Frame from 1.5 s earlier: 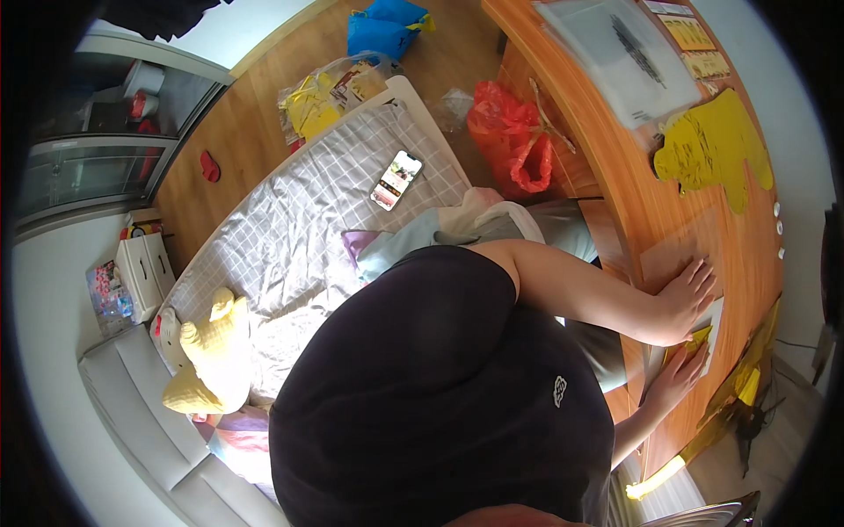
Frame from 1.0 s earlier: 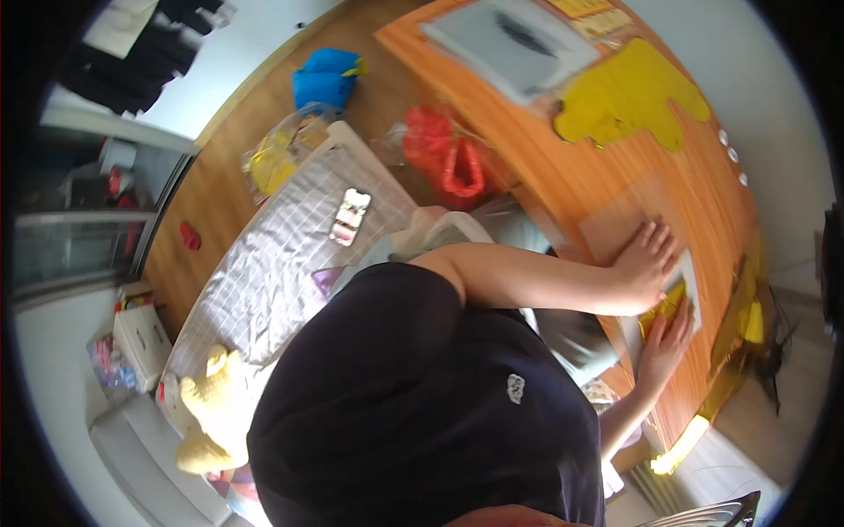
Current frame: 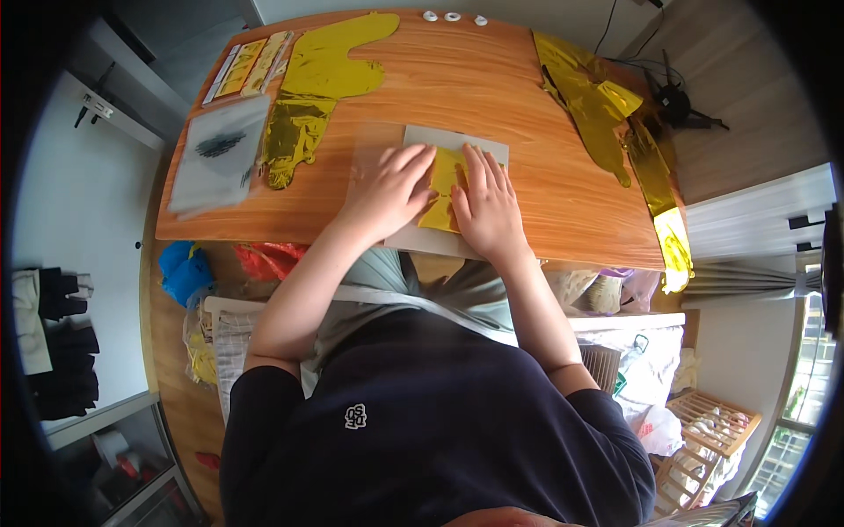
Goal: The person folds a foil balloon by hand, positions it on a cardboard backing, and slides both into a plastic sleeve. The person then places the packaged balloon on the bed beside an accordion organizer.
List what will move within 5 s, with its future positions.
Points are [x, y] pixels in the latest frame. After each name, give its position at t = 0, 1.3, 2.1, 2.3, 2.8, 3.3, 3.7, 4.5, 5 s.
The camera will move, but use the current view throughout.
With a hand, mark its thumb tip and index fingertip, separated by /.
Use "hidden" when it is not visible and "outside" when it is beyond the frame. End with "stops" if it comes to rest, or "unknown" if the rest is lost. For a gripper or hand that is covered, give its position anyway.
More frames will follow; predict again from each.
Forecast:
folded gold foil balloon on cardboard backing: [446, 188] [415, 181] [393, 181] [396, 182] [403, 176] [418, 177] [421, 187] [419, 187] [444, 177]
clear plastic sleeve: [402, 182] [405, 177] [390, 179] [394, 182] [398, 176] [414, 176] [416, 186] [416, 186] [442, 173]
right hand: [457, 188]/[470, 147] [455, 215]/[454, 174] [432, 212]/[431, 174] [430, 213]/[432, 175] [443, 208]/[443, 184] [457, 214]/[453, 199] [455, 209]/[449, 189] [443, 236]/[440, 198] [469, 244]/[468, 195]

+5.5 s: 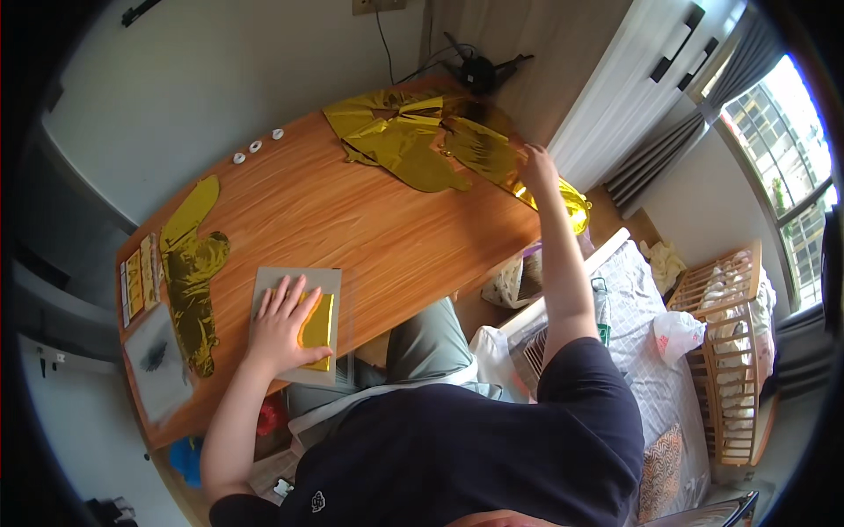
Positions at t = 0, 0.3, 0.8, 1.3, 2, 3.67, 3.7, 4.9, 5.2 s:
folded gold foil balloon on cardboard backing: [305, 327] [321, 327] [309, 340] [304, 338] [292, 348] [300, 369] [299, 368] [325, 335] [358, 329]
clear plastic sleeve: [302, 325] [321, 327] [309, 340] [304, 338] [291, 348] [300, 369] [299, 368] [325, 333] [354, 328]
thin clear adhesive liner strip: hidden hidden hidden hidden hidden [299, 417] [298, 416] [447, 324] [434, 313]
left hand: [330, 351]/[313, 289] [337, 365]/[343, 300] [325, 348]/[299, 315] [331, 349]/[305, 313] [314, 355]/[291, 321] [291, 420]/[306, 436] [291, 417]/[306, 433] [294, 410]/[309, 415] [326, 414]/[313, 419]
right hand: [520, 159]/[518, 148] [530, 158]/[534, 153] [529, 160]/[538, 156] [445, 302]/[446, 296] [354, 344]/[360, 338] [314, 424]/[305, 423] [312, 423]/[303, 421] [486, 305]/[482, 309] [507, 308]/[501, 322]

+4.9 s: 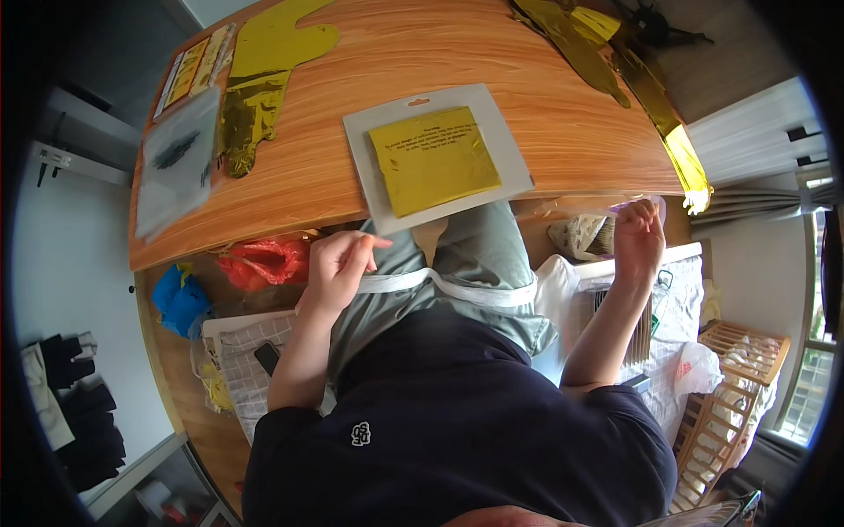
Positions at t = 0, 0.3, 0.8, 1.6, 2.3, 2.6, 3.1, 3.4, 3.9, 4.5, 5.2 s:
folded gold foil balloon on cardboard backing: [435, 159] [488, 166] [494, 150] [452, 170] [426, 189] [418, 180] [405, 175] [404, 165] [400, 164] [412, 178] [404, 202]
clear plastic sleeve: [435, 157] [483, 163] [491, 145] [454, 166] [426, 184] [419, 175] [406, 170] [405, 159] [400, 158] [413, 170] [411, 192]
thin clear adhesive liner strip: [600, 206] [593, 186] [588, 188] [577, 194] [550, 194] [538, 195] [523, 197] hidden hidden hidden [541, 207]
left hand: [366, 233]/[381, 251] [416, 254]/[400, 253] [496, 226]/[514, 212] [394, 223]/[418, 218] [382, 252]/[376, 218] [370, 253]/[365, 224] [354, 243]/[346, 218] [347, 225]/[347, 212] [338, 219]/[336, 199] [335, 220]/[345, 194] [352, 242]/[356, 232]
right hand: [654, 204]/[652, 205] [677, 217]/[668, 228] [688, 219]/[682, 232] [496, 257]/[511, 206] [492, 252]/[496, 222] [484, 244]/[491, 222] [477, 234]/[480, 221] [482, 216]/[487, 215] [474, 206]/[483, 210] [494, 205]/[494, 206] [522, 246]/[531, 245]

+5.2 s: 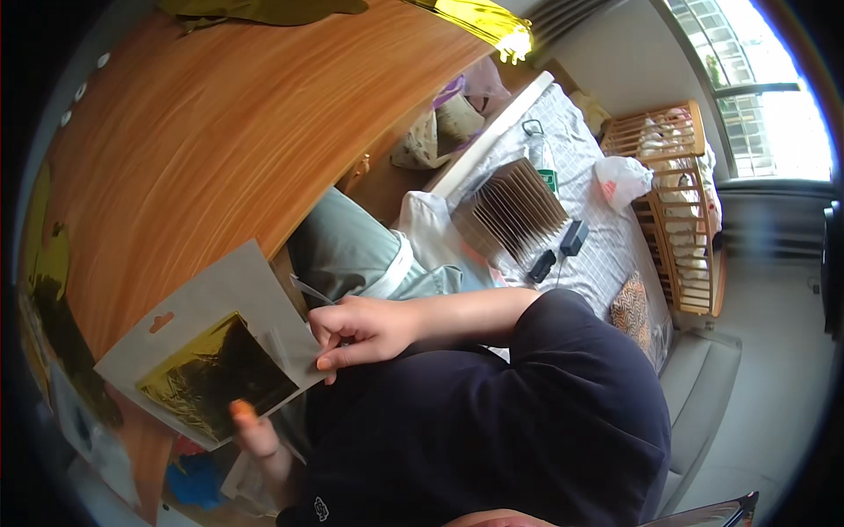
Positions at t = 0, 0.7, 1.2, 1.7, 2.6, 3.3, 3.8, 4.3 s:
folded gold foil balloon on cardboard backing: [215, 373] [400, 275] [523, 199] [530, 199] hidden hidden hidden hidden
clear plastic sleeve: [211, 356] [396, 272] [523, 199] [530, 199] hidden hidden hidden hidden
left hand: [228, 404]/[222, 390] [365, 359]/[340, 328] [345, 357]/[333, 329] [336, 348]/[320, 321] [333, 347]/[312, 310] [330, 349]/[309, 310] [328, 341]/[310, 302] [331, 341]/[310, 305]
right hand: [324, 366]/[334, 347] [456, 235]/[442, 213] [554, 193]/[553, 185] [527, 199]/[529, 193] [494, 221]/[517, 197] [531, 184]/[540, 173] [519, 197]/[532, 184] [519, 205]/[539, 190]

